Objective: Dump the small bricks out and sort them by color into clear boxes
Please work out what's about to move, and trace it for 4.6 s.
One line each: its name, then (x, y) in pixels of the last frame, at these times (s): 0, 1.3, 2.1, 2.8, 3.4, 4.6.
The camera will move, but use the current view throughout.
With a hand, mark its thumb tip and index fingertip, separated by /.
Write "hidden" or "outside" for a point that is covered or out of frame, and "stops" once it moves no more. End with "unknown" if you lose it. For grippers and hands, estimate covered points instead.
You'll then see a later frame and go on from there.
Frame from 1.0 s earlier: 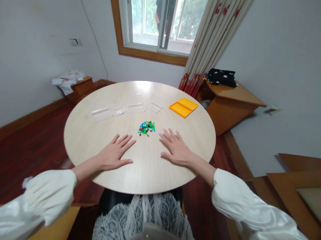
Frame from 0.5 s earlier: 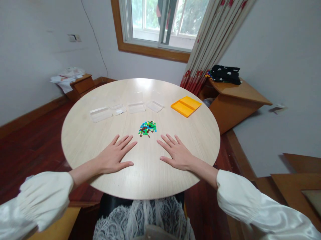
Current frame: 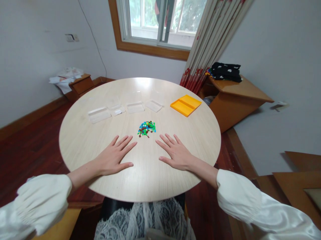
pile of small colorful bricks: (147, 129) (145, 124) (141, 120) (142, 119) (141, 121) (146, 122)

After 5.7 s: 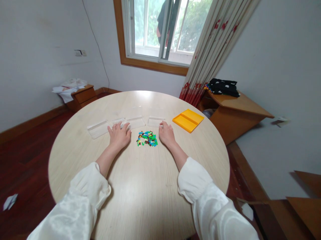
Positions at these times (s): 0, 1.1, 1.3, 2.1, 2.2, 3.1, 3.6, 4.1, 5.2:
left hand: (129, 130)/(128, 124) (130, 128)/(131, 126) (130, 128)/(130, 126) (143, 133)/(144, 132) (144, 135)/(146, 132) (145, 133)/(144, 130) (145, 133)/(144, 129) (146, 132)/(144, 129) (146, 132)/(144, 132)
right hand: (161, 127)/(158, 125) (158, 136)/(152, 135) (157, 138)/(151, 137) (152, 135)/(152, 133) (152, 135)/(151, 133) (146, 133)/(146, 132) (146, 133)/(146, 132) (147, 130)/(145, 130) (148, 130)/(148, 133)

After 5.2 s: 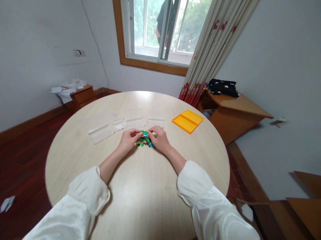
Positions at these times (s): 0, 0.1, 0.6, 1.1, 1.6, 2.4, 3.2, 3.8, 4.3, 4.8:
small green brick: hidden hidden (146, 130) (158, 125) (160, 125) (159, 128) hidden hidden hidden (162, 124)
left hand: (145, 133)/(143, 133) (145, 133)/(143, 133) (143, 131)/(142, 135) (142, 129)/(142, 132) (142, 129)/(141, 132) (141, 129)/(141, 131) (140, 128)/(140, 131) (137, 127)/(138, 131) (138, 128)/(138, 131) (145, 136)/(144, 134)
right hand: (147, 131)/(146, 134) (147, 132)/(145, 131) (150, 130)/(148, 131) (161, 125)/(159, 126) (163, 126)/(161, 127) (162, 128)/(158, 130) (161, 128)/(157, 126) (156, 137)/(150, 139) (153, 136)/(150, 136) (147, 134)/(144, 134)

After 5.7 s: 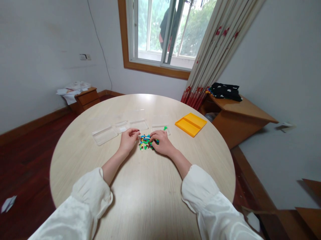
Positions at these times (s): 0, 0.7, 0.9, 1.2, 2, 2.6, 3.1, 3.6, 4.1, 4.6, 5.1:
left hand: (141, 131)/(139, 131) (141, 133)/(142, 131) (143, 134)/(143, 132) (144, 135)/(143, 134) (143, 131)/(140, 138) (143, 134)/(142, 133) (144, 133)/(143, 134) (144, 132)/(141, 137) (145, 135)/(144, 134) stops
right hand: (154, 142)/(150, 143) (150, 140)/(149, 141) (149, 140)/(150, 141) (150, 138)/(149, 137) (152, 134)/(149, 135) (153, 135)/(149, 132) (153, 135)/(150, 132) (152, 135)/(151, 132) (152, 136)/(148, 133) stops

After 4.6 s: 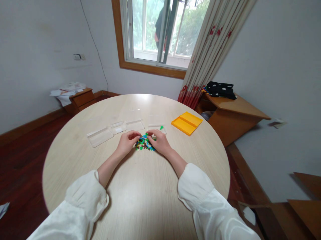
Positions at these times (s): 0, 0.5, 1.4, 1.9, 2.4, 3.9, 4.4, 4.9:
left hand: (141, 137)/(141, 136) (142, 137)/(140, 135) (144, 137)/(141, 135) (145, 137)/(141, 136) (143, 135)/(141, 137) (138, 131)/(136, 142) (139, 132)/(137, 144) (140, 133)/(137, 144)

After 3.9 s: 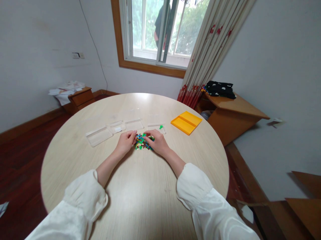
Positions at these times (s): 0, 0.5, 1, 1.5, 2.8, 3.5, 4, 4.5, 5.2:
small green brick: (144, 135) (144, 135) (144, 135) (144, 135) (144, 135) (144, 135) (144, 135) (142, 134) (150, 129)
left hand: (137, 131)/(135, 141) (139, 132)/(136, 143) (139, 132)/(137, 143) (140, 133)/(138, 141) (142, 135)/(139, 135) (144, 137)/(139, 135) (145, 137)/(140, 135) (142, 135)/(139, 133) (145, 138)/(142, 137)

